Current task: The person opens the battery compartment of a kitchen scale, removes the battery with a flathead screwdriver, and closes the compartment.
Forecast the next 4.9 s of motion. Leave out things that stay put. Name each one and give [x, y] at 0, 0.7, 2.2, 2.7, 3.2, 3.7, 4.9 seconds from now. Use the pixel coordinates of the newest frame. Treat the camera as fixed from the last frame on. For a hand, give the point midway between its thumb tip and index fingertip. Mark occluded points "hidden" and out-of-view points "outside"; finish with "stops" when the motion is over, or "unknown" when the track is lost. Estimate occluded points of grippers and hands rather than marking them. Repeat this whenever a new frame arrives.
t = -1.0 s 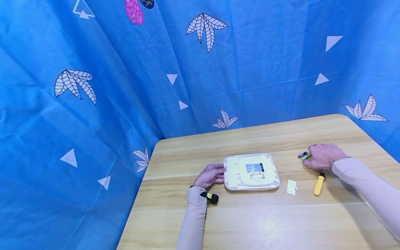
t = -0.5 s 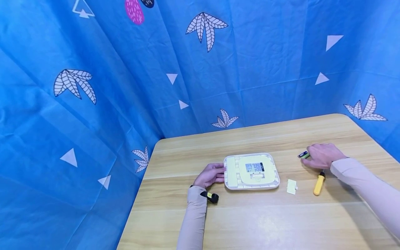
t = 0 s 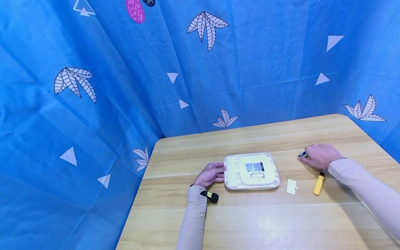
small white battery cover: [292, 186] [292, 186] [291, 185] [289, 181] [290, 181] [286, 181] [289, 172]
right hand: [304, 160] [299, 166] [292, 189] [290, 184] [290, 183] [286, 183] [286, 172]

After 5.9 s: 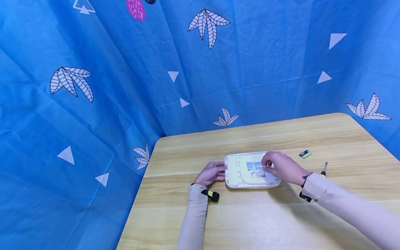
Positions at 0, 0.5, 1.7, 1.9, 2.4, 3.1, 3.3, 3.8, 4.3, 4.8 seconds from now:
small white battery cover: [265, 169] [257, 173] stops
right hand: [262, 169] [256, 175] [256, 180] [258, 180] [260, 182] [268, 160] [273, 160] [274, 165] [274, 166] [274, 162]

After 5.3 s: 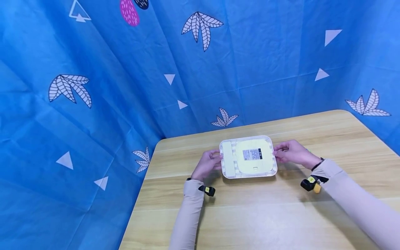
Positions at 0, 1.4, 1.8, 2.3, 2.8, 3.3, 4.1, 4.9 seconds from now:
white and yellow kitchen scale: [248, 157] [250, 157] [251, 162] [253, 169] [252, 171] [251, 171] [251, 171] [248, 173]
left hand: [221, 155] [224, 163] [224, 168] [223, 170] [224, 172] [219, 164] [229, 160] [223, 167]
right hand: [272, 153] [274, 158] [276, 163] [275, 171] [273, 173] [278, 176] [274, 177] [270, 172]

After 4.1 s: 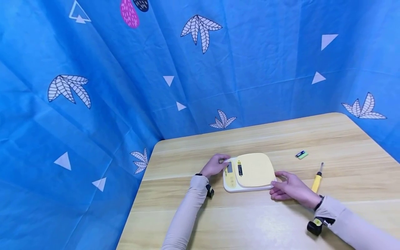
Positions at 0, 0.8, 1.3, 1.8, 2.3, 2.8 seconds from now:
left hand: [227, 161] [222, 169] [221, 176] [225, 187] [232, 191] [232, 190]
right hand: [272, 179] [268, 174] [267, 163] [261, 152] [258, 150] [258, 149]

